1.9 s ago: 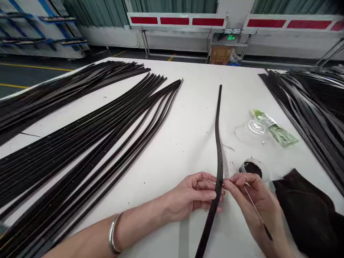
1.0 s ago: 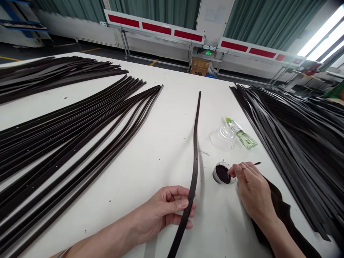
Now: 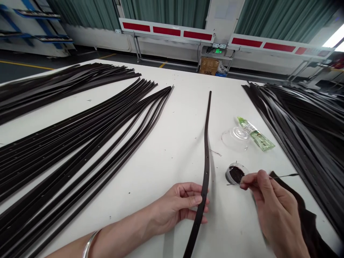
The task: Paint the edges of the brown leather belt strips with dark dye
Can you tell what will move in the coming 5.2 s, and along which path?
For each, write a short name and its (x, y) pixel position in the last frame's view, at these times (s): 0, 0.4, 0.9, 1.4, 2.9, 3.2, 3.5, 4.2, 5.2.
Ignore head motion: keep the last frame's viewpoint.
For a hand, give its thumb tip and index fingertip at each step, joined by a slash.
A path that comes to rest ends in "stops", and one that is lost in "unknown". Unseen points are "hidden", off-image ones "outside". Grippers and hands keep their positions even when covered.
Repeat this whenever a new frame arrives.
thin metal dye applicator rod: (263, 180) (240, 205) (240, 209) (240, 206) (243, 182) (269, 170) (257, 168) (257, 168) (246, 207)
left hand: (205, 199)/(205, 193) (205, 200)/(207, 194) (206, 201)/(207, 194) (206, 199)/(208, 194) (207, 208)/(214, 206) (205, 197)/(208, 194) (206, 198)/(209, 195) (206, 197)/(209, 195) (206, 201)/(208, 196)
right hand: (262, 178)/(246, 182) (234, 203)/(221, 205) (227, 205)/(217, 206) (227, 204)/(216, 204) (226, 172)/(228, 165) (258, 167)/(247, 163) (247, 167)/(245, 177) (248, 169)/(244, 178) (231, 203)/(221, 208)

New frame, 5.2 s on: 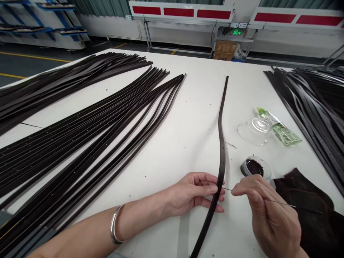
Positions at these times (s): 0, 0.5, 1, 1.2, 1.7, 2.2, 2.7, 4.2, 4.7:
dark brown leather belt strip: (222, 143) (223, 144) (222, 144) (222, 144) (221, 144) (221, 143) (230, 143) (223, 137) (222, 140)
thin metal dye applicator rod: (267, 200) (263, 202) (262, 204) (262, 201) (262, 201) (272, 200) (261, 177) (304, 167) (290, 180)
left hand: (221, 190)/(221, 185) (221, 189)/(221, 186) (221, 189)/(222, 186) (221, 189)/(223, 186) (221, 188)/(223, 186) (220, 187)/(223, 185) (222, 191)/(226, 192) (220, 185)/(220, 184) (221, 188)/(221, 185)
right hand: (248, 194)/(237, 198) (241, 194)/(230, 197) (243, 196)/(230, 198) (242, 195)/(231, 195) (241, 196)/(230, 194) (260, 194)/(239, 192) (233, 168)/(242, 164) (287, 163)/(271, 169) (284, 179)/(263, 183)

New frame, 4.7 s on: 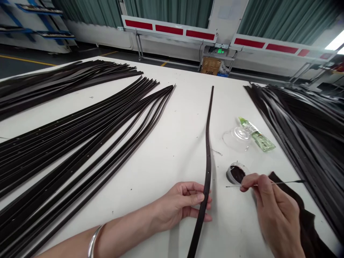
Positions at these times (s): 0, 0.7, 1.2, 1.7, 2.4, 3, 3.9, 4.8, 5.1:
dark brown leather belt strip: (208, 148) (208, 149) (208, 149) (209, 149) (207, 148) (217, 148) (210, 140) (208, 143) (207, 144)
thin metal dye applicator rod: (266, 183) (248, 206) (245, 211) (246, 209) (247, 209) (252, 191) (254, 167) (252, 192) (251, 205)
left hand: (208, 196)/(208, 193) (208, 198)/(209, 195) (209, 199)/(210, 195) (209, 198)/(209, 195) (209, 197)/(210, 195) (211, 206)/(216, 203) (209, 197)/(210, 194) (210, 199)/(210, 196) (210, 200)/(210, 196)
right hand: (261, 183)/(245, 189) (232, 202)/(220, 205) (228, 203)/(218, 206) (228, 203)/(217, 204) (236, 203)/(220, 204) (223, 176)/(230, 171) (245, 168)/(243, 175) unknown

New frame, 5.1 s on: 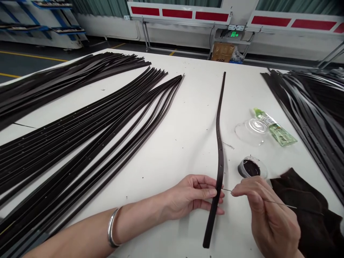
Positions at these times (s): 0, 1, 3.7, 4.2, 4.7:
dark brown leather belt strip: (219, 135) (220, 136) (205, 149) (191, 144) (191, 167)
thin metal dye applicator rod: (268, 201) (262, 201) hidden hidden outside
left hand: (221, 192)/(220, 189) (222, 193)/(222, 190) (215, 123)/(214, 125) (215, 116)/(211, 118) (240, 130)/(227, 137)
right hand: (251, 196)/(239, 198) (242, 197)/(230, 198) unknown

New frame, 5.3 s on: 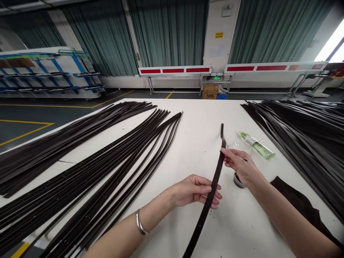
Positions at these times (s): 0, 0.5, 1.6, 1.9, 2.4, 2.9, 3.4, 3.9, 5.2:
dark brown leather belt strip: (214, 186) (215, 180) (215, 176) stops
thin metal dye applicator rod: (239, 157) hidden (257, 169) (262, 167) (248, 179) (242, 187) (239, 185) (238, 184) (266, 170)
left hand: (213, 189)/(220, 190) (214, 184)/(217, 186) (213, 184)/(216, 185) (214, 185)/(216, 186) (215, 188)/(216, 189) (215, 190)/(216, 189) (216, 189)/(217, 189) stops

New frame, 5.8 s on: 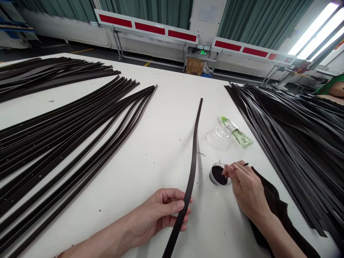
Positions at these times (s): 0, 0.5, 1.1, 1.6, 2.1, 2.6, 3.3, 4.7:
thin metal dye applicator rod: (235, 169) (247, 171) (229, 209) (227, 213) (224, 211) (230, 206) (239, 176) (242, 178)
left hand: (186, 204)/(187, 202) (187, 205)/(186, 204) (187, 210)/(187, 207) (187, 210)/(189, 210) (188, 208)/(190, 208) (186, 206)/(191, 205) (188, 216)/(193, 213) (187, 209)/(188, 208)
right hand: (227, 169)/(225, 177) (246, 167)/(234, 175) (218, 207)/(208, 211) (213, 206)/(199, 211) (210, 206)/(198, 210) (217, 192)/(214, 190) (229, 170)/(223, 159) (243, 174)/(229, 181)

